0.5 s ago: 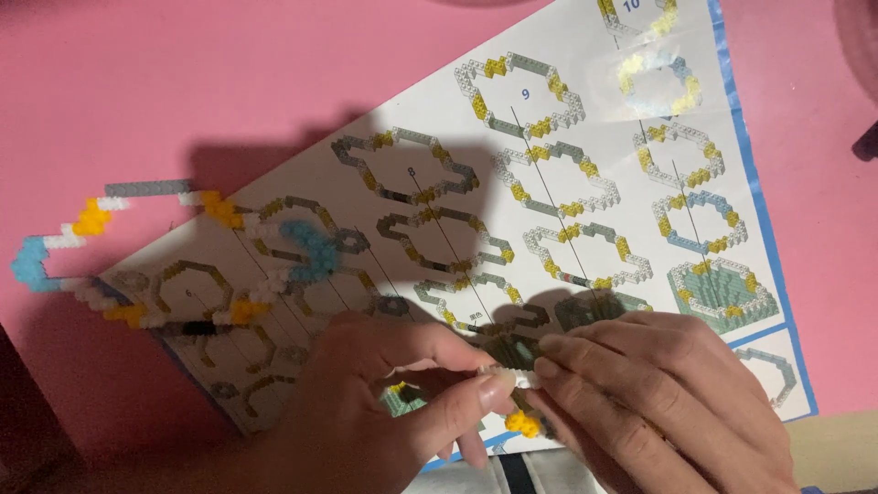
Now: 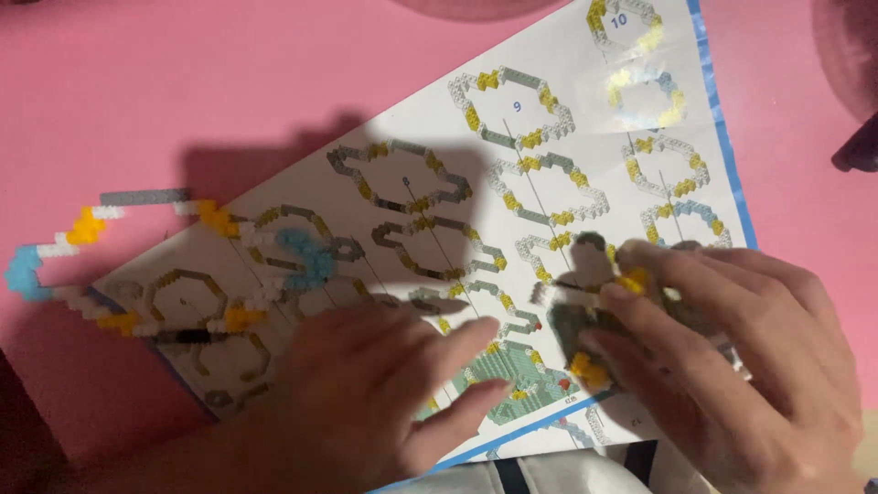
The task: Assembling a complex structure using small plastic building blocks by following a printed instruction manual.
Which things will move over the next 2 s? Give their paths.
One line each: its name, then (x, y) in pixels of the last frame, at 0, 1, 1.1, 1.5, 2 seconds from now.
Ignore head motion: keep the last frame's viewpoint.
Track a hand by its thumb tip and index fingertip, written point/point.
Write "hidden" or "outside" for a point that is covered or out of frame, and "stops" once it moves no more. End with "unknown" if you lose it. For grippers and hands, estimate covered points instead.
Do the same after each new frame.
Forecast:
grey, yellow and white block ring with a red piece: (617, 316) (670, 338) (670, 341) (664, 342) (671, 346)
left hand: (506, 379)/(482, 331) (538, 367)/(547, 294) (539, 363)/(565, 302) (532, 341)/(551, 277) (537, 374)/(554, 300)
right hand: (595, 324)/(616, 295) (840, 424)/(818, 369) (835, 405)/(790, 383) (706, 382)/(706, 388) (856, 385)/(802, 403)

